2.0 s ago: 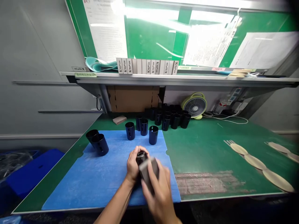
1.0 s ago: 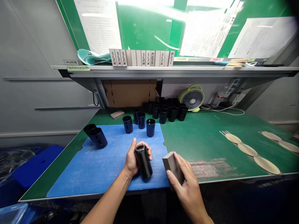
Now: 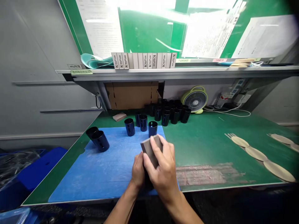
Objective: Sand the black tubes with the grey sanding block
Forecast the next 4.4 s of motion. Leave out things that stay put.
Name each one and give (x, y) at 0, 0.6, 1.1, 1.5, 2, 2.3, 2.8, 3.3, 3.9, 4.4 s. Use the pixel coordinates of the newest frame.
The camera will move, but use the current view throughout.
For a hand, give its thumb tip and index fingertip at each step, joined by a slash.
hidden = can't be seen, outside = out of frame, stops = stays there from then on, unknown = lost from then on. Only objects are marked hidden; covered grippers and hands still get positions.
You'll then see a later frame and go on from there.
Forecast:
glossy black tube: (147, 179) (148, 171) (146, 168) (145, 166) (148, 173) (149, 171) (143, 164) (143, 164) (142, 164) (149, 162)
grey sanding block: (151, 150) (172, 153) (149, 147) (156, 181) (157, 155) (160, 161) (169, 166) (139, 145) (166, 186) (145, 197)
right hand: (152, 165)/(154, 147) (169, 151)/(177, 136) (149, 165)/(155, 148) (155, 179)/(155, 161) (154, 161)/(156, 142) (155, 166)/(157, 147) (166, 171)/(174, 153) (136, 152)/(138, 137) (175, 173)/(157, 174) (142, 213)/(144, 176)

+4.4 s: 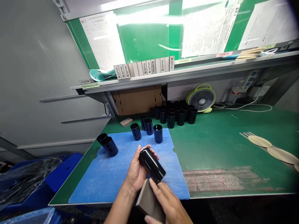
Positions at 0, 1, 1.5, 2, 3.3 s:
glossy black tube: (152, 165) (144, 162) (145, 165) (138, 167) (144, 165)
grey sanding block: (150, 200) (157, 181) (156, 187) (141, 156) (153, 183)
left hand: (141, 147)/(149, 146) (135, 142)/(144, 147) (139, 145)/(147, 152) (138, 146)/(145, 153) (140, 148)/(147, 154)
right hand: (149, 217)/(149, 179) (156, 188)/(155, 168) (152, 185)/(150, 167) (145, 173)/(144, 157) (150, 180)/(148, 164)

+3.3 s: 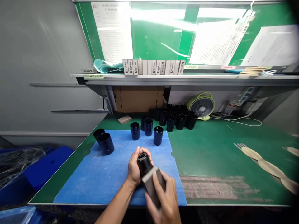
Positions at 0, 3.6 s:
glossy black tube: (145, 165) (149, 171)
grey sanding block: (154, 185) (182, 178)
right hand: (150, 181)/(151, 165) (180, 184)/(183, 163)

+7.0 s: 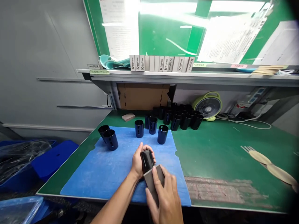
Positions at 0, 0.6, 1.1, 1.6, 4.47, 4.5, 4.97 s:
glossy black tube: (147, 161) (149, 163) (143, 152) (143, 151) (108, 178) stops
grey sanding block: (154, 182) (153, 127) (151, 167) (151, 166) (136, 169) (136, 169) (143, 167)
left hand: (144, 141)/(150, 148) (144, 141)/(150, 147) (141, 140)/(146, 145) (139, 137)/(145, 142) (98, 157)/(108, 160) (98, 157)/(107, 160) (101, 157)/(108, 158)
right hand: (146, 165)/(147, 147) (152, 133)/(157, 120) (148, 178)/(155, 158) (146, 165)/(150, 145) unknown

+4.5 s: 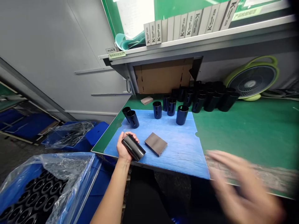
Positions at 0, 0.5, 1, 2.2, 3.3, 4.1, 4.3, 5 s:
glossy black tube: (134, 147) (134, 146) (146, 148) (139, 141) (147, 147) (144, 142) (139, 140) (144, 142)
grey sanding block: (156, 144) (163, 143) (180, 152) (142, 137) (170, 123) (151, 147) (143, 134) (151, 152)
left hand: (126, 132)/(133, 135) (127, 132)/(133, 133) (137, 130)/(144, 134) (137, 128)/(144, 132) (138, 129)/(146, 134) stops

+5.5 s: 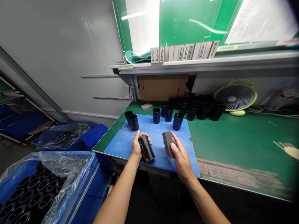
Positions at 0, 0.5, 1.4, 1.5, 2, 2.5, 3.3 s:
glossy black tube: (146, 149) (147, 149) (142, 142) (141, 142) (146, 148) (147, 147) (140, 153)
grey sanding block: (169, 144) (169, 152) (148, 159) (144, 138) (155, 113) (174, 165) (161, 138)
right hand: (171, 141)/(171, 130) (172, 153)/(174, 141) (143, 151)/(139, 138) (143, 149)/(140, 136) (155, 116)/(156, 107) (179, 167)/(177, 154) (161, 142)/(163, 127)

